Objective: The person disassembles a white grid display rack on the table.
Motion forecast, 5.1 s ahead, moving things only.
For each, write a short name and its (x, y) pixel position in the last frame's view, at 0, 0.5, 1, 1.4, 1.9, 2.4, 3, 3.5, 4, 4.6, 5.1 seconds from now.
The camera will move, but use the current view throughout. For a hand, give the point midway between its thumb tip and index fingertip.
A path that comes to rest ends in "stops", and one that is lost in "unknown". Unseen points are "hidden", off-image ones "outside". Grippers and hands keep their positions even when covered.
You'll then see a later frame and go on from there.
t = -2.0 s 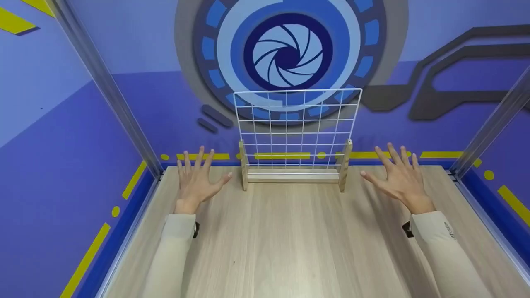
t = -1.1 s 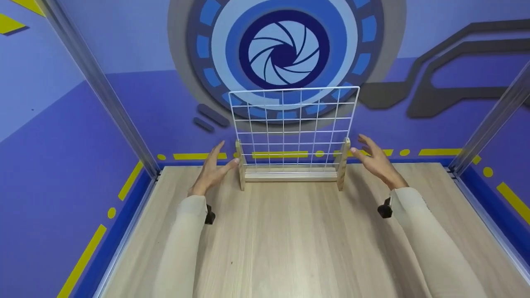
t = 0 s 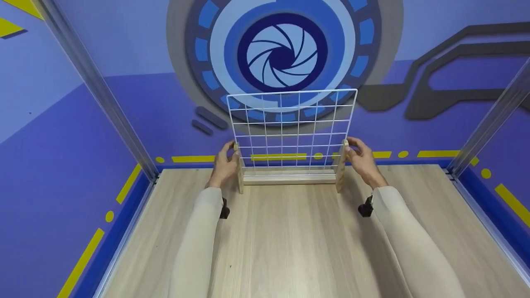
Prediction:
white wire grid panel: (291, 134) (288, 136) (279, 140) (272, 144) (264, 149) (257, 155) (245, 162) (234, 169) (226, 173) (216, 177) (214, 179)
wooden rack stand: (289, 177) (287, 180) (280, 184) (275, 187) (268, 191) (263, 195) (254, 203) (246, 209) (240, 213) (234, 217) (231, 218)
left hand: (240, 150) (236, 155) (228, 161) (222, 166) (214, 174) (207, 183) (198, 197) (188, 209) (181, 218) (177, 228) (175, 230)
right hand: (349, 146) (346, 147) (337, 147) (331, 147) (323, 148) (315, 148) (303, 149) (291, 150) (283, 151) (272, 150) (269, 150)

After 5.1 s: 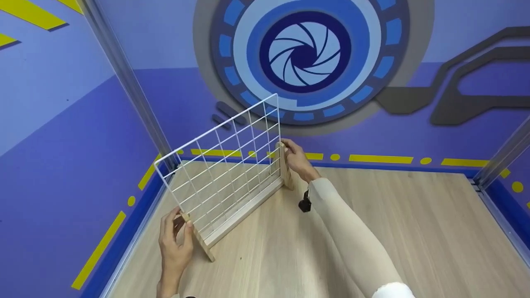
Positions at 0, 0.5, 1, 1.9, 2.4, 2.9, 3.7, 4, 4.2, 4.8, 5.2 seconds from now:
right hand: (285, 148) (285, 148) (288, 148) (269, 162) (252, 168) (240, 173) (238, 173) (238, 173) (238, 173) (237, 171) (236, 168)

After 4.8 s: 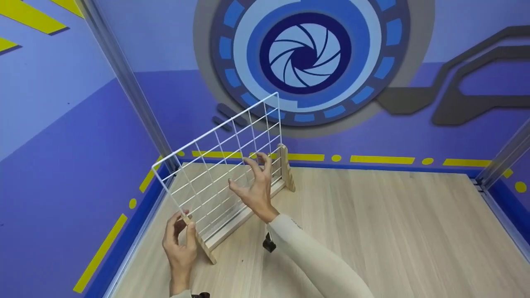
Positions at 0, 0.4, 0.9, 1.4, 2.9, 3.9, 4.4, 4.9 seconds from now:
white wire grid panel: (229, 173) (229, 170) (228, 167) (226, 164) (220, 148) (215, 140) (213, 136) (212, 134)
right hand: (238, 173) (237, 170) (237, 168) (236, 165) (233, 152) (230, 145) (228, 142) (227, 141)

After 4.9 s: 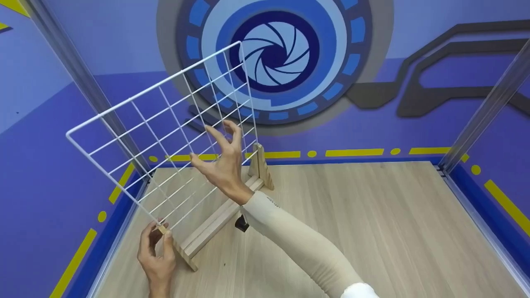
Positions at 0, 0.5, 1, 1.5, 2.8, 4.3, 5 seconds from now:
white wire grid panel: (183, 137) (179, 132) (176, 128) (180, 127) (210, 128) (260, 142) (278, 147)
right hand: (201, 144) (199, 140) (198, 137) (201, 138) (226, 138) (269, 150) (286, 153)

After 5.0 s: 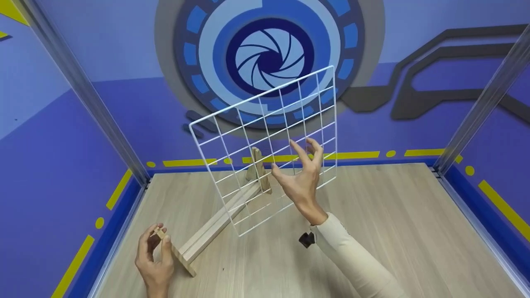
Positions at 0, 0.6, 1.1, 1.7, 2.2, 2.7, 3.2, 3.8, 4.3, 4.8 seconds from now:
white wire grid panel: (275, 151) (284, 156) (295, 165) (303, 177) (313, 182) (319, 187) (325, 189) (328, 193) (332, 196) (333, 196)
right hand: (283, 156) (292, 161) (301, 167) (308, 175) (316, 179) (321, 182) (327, 185) (329, 187) stops

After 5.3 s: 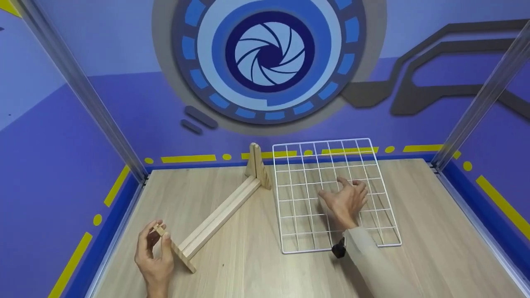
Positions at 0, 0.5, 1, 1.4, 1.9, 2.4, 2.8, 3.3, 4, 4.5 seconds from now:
right hand: (330, 187) (331, 189) (332, 190) (331, 193) (332, 195) stops

